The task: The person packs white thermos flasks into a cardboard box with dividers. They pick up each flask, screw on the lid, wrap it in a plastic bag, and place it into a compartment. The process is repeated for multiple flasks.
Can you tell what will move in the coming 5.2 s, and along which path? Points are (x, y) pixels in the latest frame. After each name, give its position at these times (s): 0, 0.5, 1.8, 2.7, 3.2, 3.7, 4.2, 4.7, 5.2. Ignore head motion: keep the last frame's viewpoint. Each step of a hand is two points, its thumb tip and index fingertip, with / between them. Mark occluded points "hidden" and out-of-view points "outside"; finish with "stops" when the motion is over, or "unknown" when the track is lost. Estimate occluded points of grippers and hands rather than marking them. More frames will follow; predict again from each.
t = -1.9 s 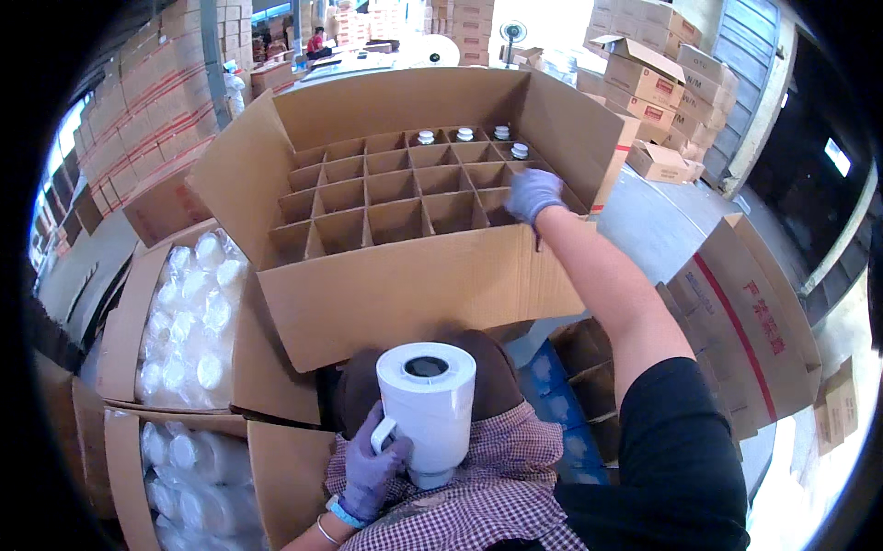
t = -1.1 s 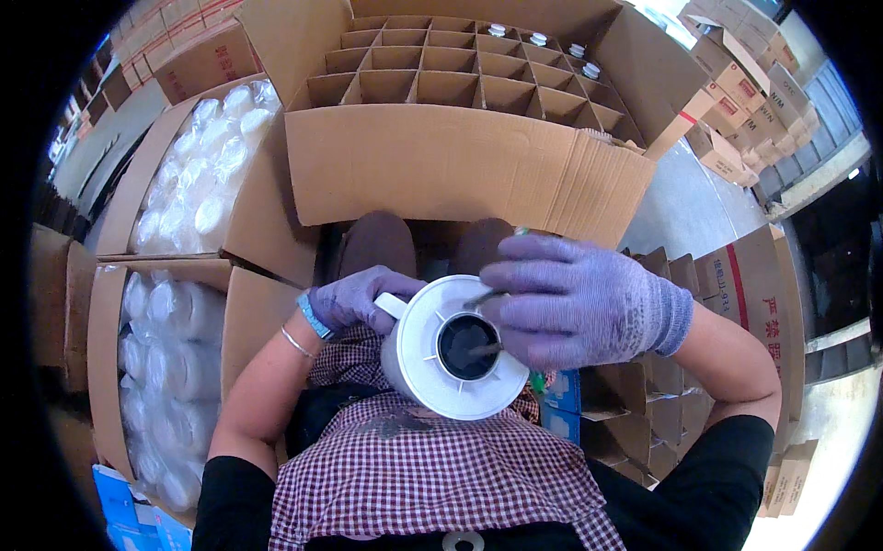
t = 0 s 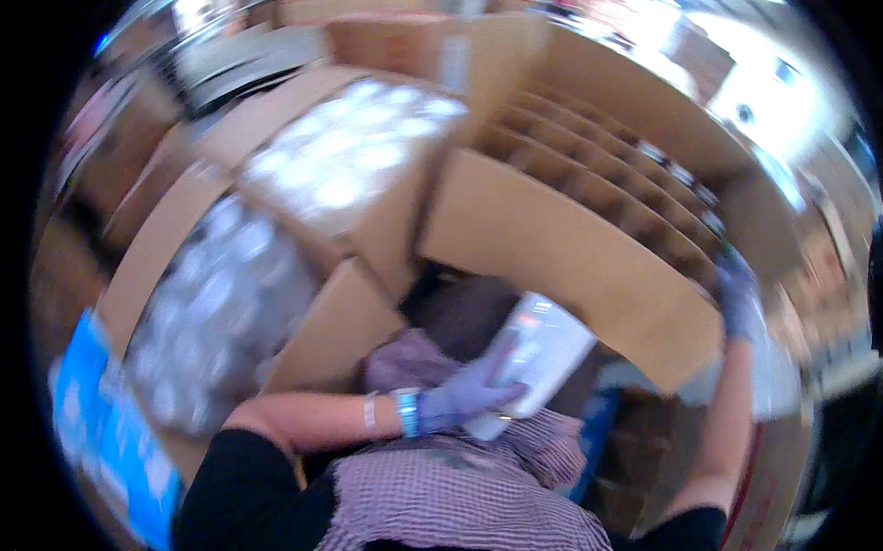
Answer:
white thermos flask: (535, 361) (536, 362) (536, 362) (538, 370) (696, 439) outside hidden hidden hidden
white thermos flask: hidden (208, 395) hidden hidden hidden hidden hidden (207, 412) (395, 372)
green-handled tool: (723, 255) (724, 291) (714, 301) stops
clear plastic bag: hidden (197, 378) (642, 216) (551, 335) (711, 430) outside hidden hidden hidden
left hand: (527, 394)/(518, 332) (206, 340)/(182, 337) (576, 225)/(576, 191) (496, 365)/(490, 352) (598, 517)/(610, 510) (468, 196)/(466, 192) (212, 186)/(214, 184) (220, 367)/(196, 336) (412, 385)/(437, 290)
right hand: (717, 268)/(717, 259) (725, 287)/(738, 277) (616, 232)/(627, 207) (527, 439)/(541, 419) (657, 480)/(683, 479) outside (683, 518)/(695, 524) (637, 346)/(653, 321) (446, 420)/(514, 294)

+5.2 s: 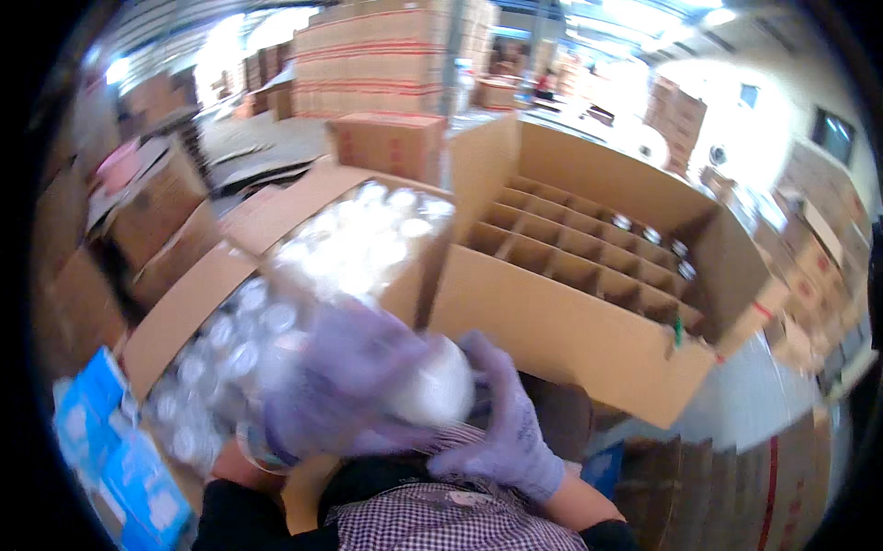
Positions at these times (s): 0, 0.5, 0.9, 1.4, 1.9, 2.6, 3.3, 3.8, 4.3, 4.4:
white thermos flask: (393, 386) (527, 415) (458, 341) (469, 318) (491, 344) (524, 378) (567, 364) (600, 407) (532, 437) (508, 447)
white cup lid: hidden (565, 469) (587, 326) (650, 279) stops
white base ring with black center: hidden hidden hidden hidden (413, 313) (536, 251) (532, 248) stops
silver glass liner with white stopper: (621, 223) (621, 223) (621, 223) (621, 223) (621, 223) (621, 223) (612, 210) (628, 197) (461, 439) (467, 437)
left hand: (407, 415)/(418, 339) (468, 422)/(470, 381) (402, 302)/(426, 303) (368, 302)/(384, 290) (400, 319)/(424, 318) (553, 251)/(546, 234) (614, 218)/(597, 201) (593, 181)/(594, 137) (457, 443)/(471, 379) (431, 454)/(446, 407)
right hand: (436, 444)/(478, 347) (571, 470)/(562, 449) (585, 351)/(620, 292) (551, 342)/(552, 321) (545, 400)/(570, 338) (553, 436)/(584, 401) (577, 431)/(596, 395) (664, 431)/(649, 402) (601, 417)/(606, 394) (575, 420)/(577, 402)

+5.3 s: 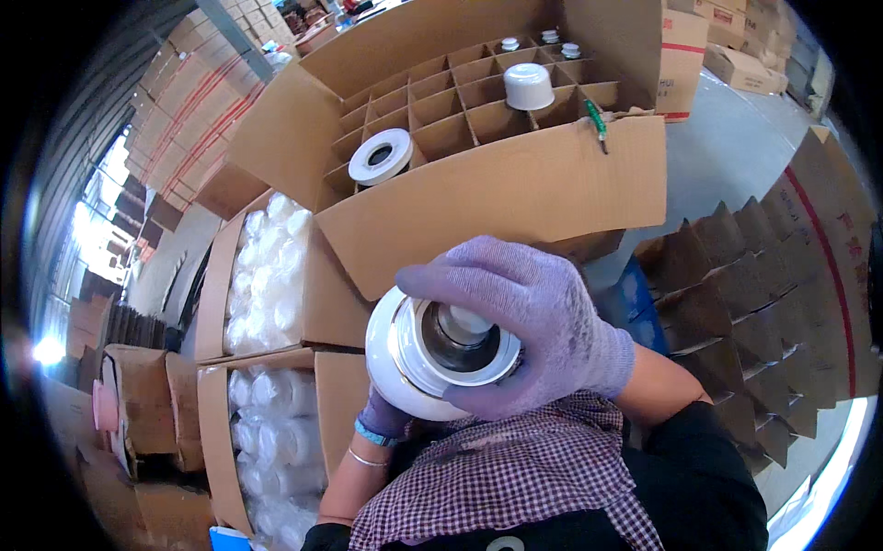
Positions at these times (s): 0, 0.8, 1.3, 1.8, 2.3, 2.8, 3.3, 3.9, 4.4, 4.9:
white thermos flask: (428, 355) (403, 360) (401, 375) (404, 285) (356, 275) (443, 303) (482, 327) (481, 328) (481, 328) (484, 306)
white cup lid: (528, 87) (528, 87) (528, 87) (528, 87) (475, 107) (486, 235) (493, 381) hidden hidden hidden
white base ring with black center: (381, 156) (381, 156) (381, 156) (381, 156) (381, 156) (381, 156) (381, 156) (401, 165) (450, 242) (476, 222)
silver glass liner with white stopper: (462, 328) (424, 334) (417, 358) (444, 242) (376, 215) (402, 310) (476, 291) (466, 303) hidden hidden
left hand: (455, 366)/(435, 305) (441, 360)/(418, 306) (429, 370)/(414, 317) (385, 345)/(381, 307) (313, 328)/(327, 304) (389, 377)/(401, 350) (467, 291)/(453, 281) (359, 174)/(399, 163) (449, 268)/(429, 204) (504, 284)/(480, 223)
right hand: (449, 398)/(415, 287) (410, 395)/(395, 282) (392, 414)/(374, 304) (421, 285)/(428, 203) (500, 123)/(473, 86) (502, 303)/(487, 267) (502, 312)/(493, 273) (454, 222)/(451, 158) (462, 237)/(456, 192) (480, 242)/(460, 209)

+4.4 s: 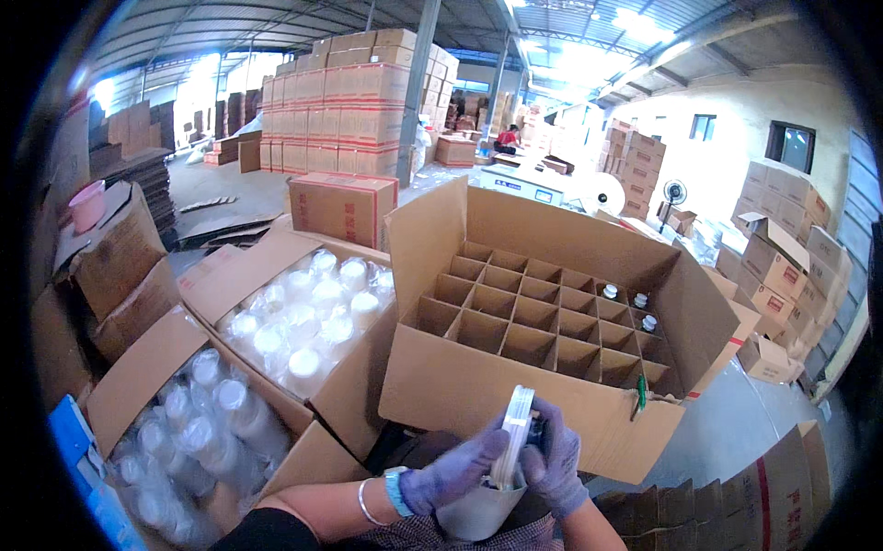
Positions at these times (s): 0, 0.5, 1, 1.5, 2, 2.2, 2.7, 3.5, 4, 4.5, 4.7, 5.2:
white thermos flask: (480, 506) (497, 487) (482, 495) (477, 492) (473, 490) (483, 489) (504, 513) (510, 526) (494, 529) (460, 520) (480, 513) (480, 501)
white cup lid: hidden hidden hidden hidden (453, 545) (465, 540) (454, 548) hidden hidden hidden hidden (428, 543)
white base ring with black center: (516, 435) (536, 430) (498, 455) (487, 451) (486, 440) (498, 440) (545, 475) (547, 495) (526, 504) (497, 510) (514, 488) (509, 476)
left hand: (519, 457)/(526, 405) (532, 483)/(549, 438) (490, 472)/(500, 461) (488, 467)/(494, 458) (419, 438)/(415, 442) (451, 435)/(451, 430) (467, 521)/(466, 474) (483, 521)/(483, 488) (471, 531)/(467, 493) (437, 531)/(463, 486) (463, 537)/(459, 485) (445, 515)/(461, 473)
right hand: (522, 436)/(536, 401) (525, 443)/(523, 410) (513, 475)/(507, 457) (512, 464)/(501, 456) (509, 507)/(496, 499) (524, 460)/(517, 439) (506, 492)/(503, 468) (509, 497)/(506, 472) (509, 488)/(503, 475) outside/(471, 468) (505, 526)/(494, 457) (643, 385)/(661, 386)

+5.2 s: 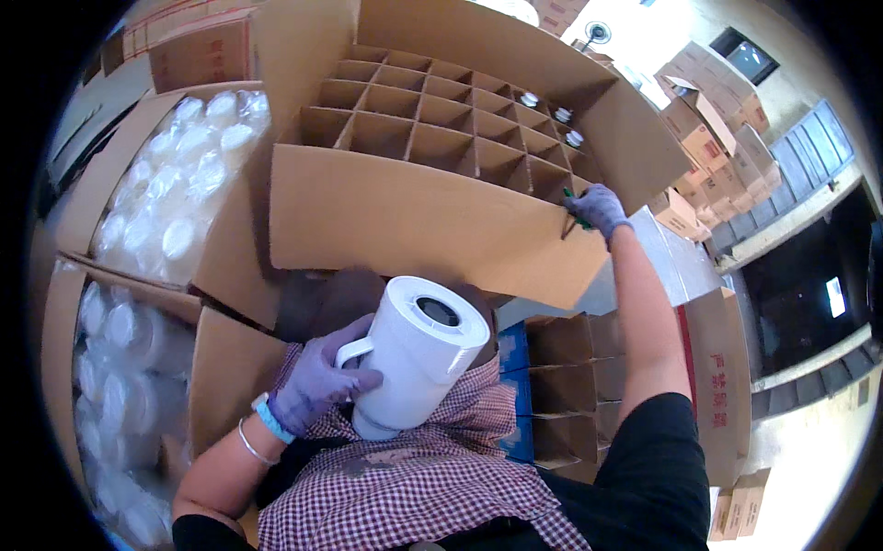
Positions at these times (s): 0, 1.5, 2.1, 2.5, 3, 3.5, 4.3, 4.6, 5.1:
white thermos flask: (417, 355) (416, 332) (414, 335) (414, 335) (414, 335) (414, 335) (418, 343) (409, 349) (550, 345)
green-handled tool: (574, 214) (607, 161) (573, 202) (577, 212) stops
clear plastic bag: hidden hidden (126, 447) (68, 238) (424, 30) (355, 137) (419, 290) (388, 309) (528, 309)
white cup lid: (375, 424) (401, 406) (405, 405) (405, 405) (405, 405) (405, 405) (400, 411) (398, 415) (535, 389)
left hand: (383, 385)/(381, 320) (408, 339)/(393, 306) (116, 406)/(95, 405) unknown
right hand: (567, 199)/(585, 203) (584, 165)/(576, 159) (567, 201)/(577, 182) (514, 238)/(511, 192) (437, 156)/(437, 144) (457, 199)/(458, 190) (436, 416)/(436, 397) (425, 435)/(429, 397) (502, 400)/(572, 380)

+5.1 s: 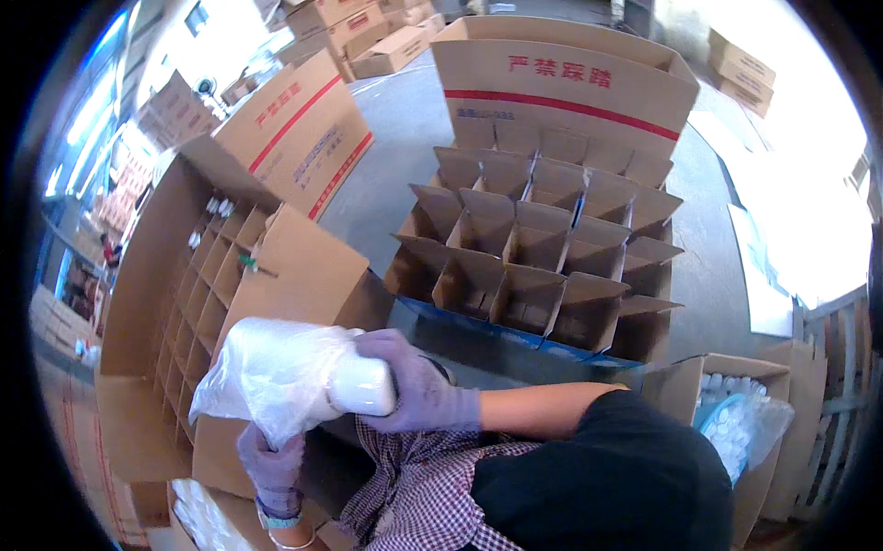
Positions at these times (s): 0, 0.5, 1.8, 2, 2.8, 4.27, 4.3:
white thermos flask: (304, 372) (545, 191) hidden hidden hidden hidden hidden
white thermos flask: hidden hidden outside outside (274, 484) (261, 391) (265, 397)
clear plastic bag: (276, 375) (537, 184) hidden hidden hidden hidden hidden
white cup lid: hidden hidden outside outside (265, 450) (200, 278) (200, 278)
left hand: (273, 417)/(261, 408) (368, 388)/(373, 363) outside outside (266, 531)/(265, 507) (180, 396)/(167, 401) (188, 393)/(174, 398)
right hand: (366, 417)/(359, 350) (560, 225)/(606, 193) (291, 439)/(261, 425) (273, 506)/(231, 479) (300, 459)/(248, 430) (313, 393)/(277, 363) (315, 394)/(279, 363)

